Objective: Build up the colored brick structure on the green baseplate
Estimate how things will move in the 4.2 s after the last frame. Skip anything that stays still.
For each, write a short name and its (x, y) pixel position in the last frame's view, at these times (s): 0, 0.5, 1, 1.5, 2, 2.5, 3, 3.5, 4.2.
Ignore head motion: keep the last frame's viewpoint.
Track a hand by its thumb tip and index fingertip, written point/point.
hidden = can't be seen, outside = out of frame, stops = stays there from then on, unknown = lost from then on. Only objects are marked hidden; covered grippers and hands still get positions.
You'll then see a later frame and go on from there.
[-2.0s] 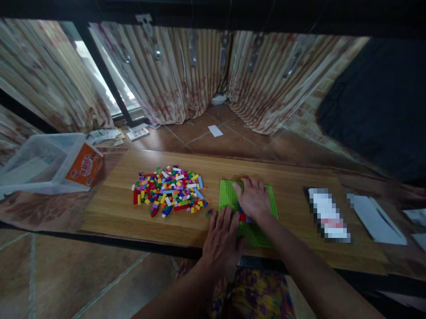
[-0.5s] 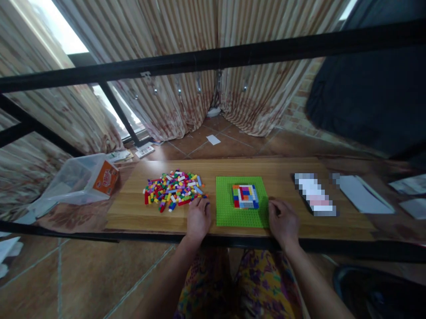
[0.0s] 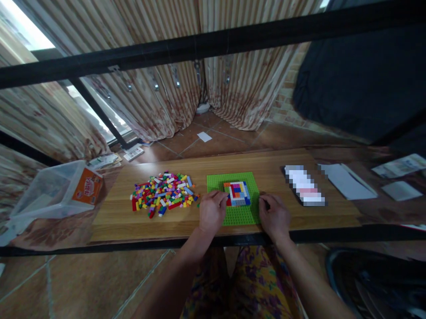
left hand: (225, 198)/(230, 197) (227, 196)/(229, 196) (226, 194)/(227, 192) (226, 193)/(226, 192) (223, 197)/(225, 195) (181, 219)/(184, 215) (147, 221)/(150, 217) (166, 215)/(164, 212) (167, 214)/(165, 207)

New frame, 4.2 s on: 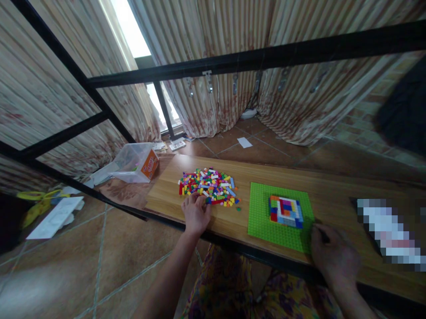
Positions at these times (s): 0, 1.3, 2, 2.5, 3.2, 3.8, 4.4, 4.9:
left hand: (208, 205)/(207, 198) (221, 219)/(223, 213) (207, 209)/(210, 202) (245, 231)/(251, 225) (266, 219)/(271, 209) (267, 222)/(272, 207) (269, 224)/(272, 206) (269, 225)/(273, 207)
right hand: (316, 230)/(314, 226) (238, 206)/(234, 205) (228, 184)/(227, 185) (263, 226)/(260, 223) (273, 205)/(270, 205) (280, 207)/(278, 204) (279, 204)/(283, 197) (279, 204)/(282, 197)

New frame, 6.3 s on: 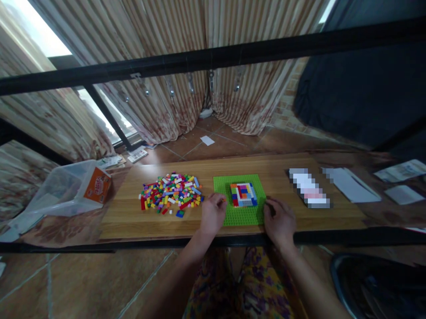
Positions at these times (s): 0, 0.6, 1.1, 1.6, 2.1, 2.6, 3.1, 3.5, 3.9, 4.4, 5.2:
left hand: (223, 202)/(227, 202) (233, 198)/(239, 199) (234, 199)/(236, 193) (235, 199)/(233, 192) (213, 191)/(216, 185) (199, 188)/(203, 189) (223, 204)/(226, 203) (228, 201)/(233, 200) (231, 199)/(234, 188) (231, 200)/(232, 188) (233, 195)/(232, 188)

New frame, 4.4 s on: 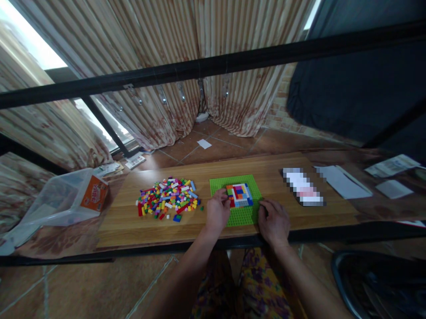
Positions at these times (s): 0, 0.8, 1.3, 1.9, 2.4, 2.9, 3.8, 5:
left hand: (227, 202)/(228, 191) (229, 197)/(228, 190) (227, 197)/(226, 190) (164, 177)/(163, 173) (169, 180)/(171, 179) (165, 174)/(165, 178) (222, 205)/(226, 200) (226, 202)/(228, 199)

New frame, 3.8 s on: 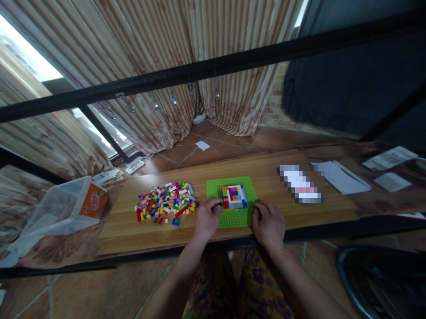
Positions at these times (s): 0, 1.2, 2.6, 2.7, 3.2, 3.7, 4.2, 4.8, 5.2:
left hand: (219, 207)/(224, 202) (223, 203)/(226, 200) (204, 228)/(207, 227) (197, 232)/(199, 230) (161, 211)/(165, 207) (164, 213)/(168, 209) (163, 216)/(169, 215) (166, 207)/(166, 209) (165, 210)/(165, 211)

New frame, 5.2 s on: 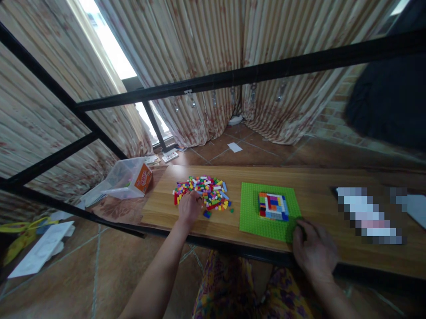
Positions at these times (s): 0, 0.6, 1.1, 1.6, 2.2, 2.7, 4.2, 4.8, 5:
small dark brick: hidden (201, 200) (248, 209) (262, 209) stops
left hand: (199, 199)/(199, 200) (199, 199)/(202, 201) (246, 211)/(250, 210) (262, 212)/(264, 210) (262, 213)/(261, 211) (264, 205)/(260, 208) (207, 217)/(211, 218) (204, 199)/(207, 196) (205, 198)/(208, 195)

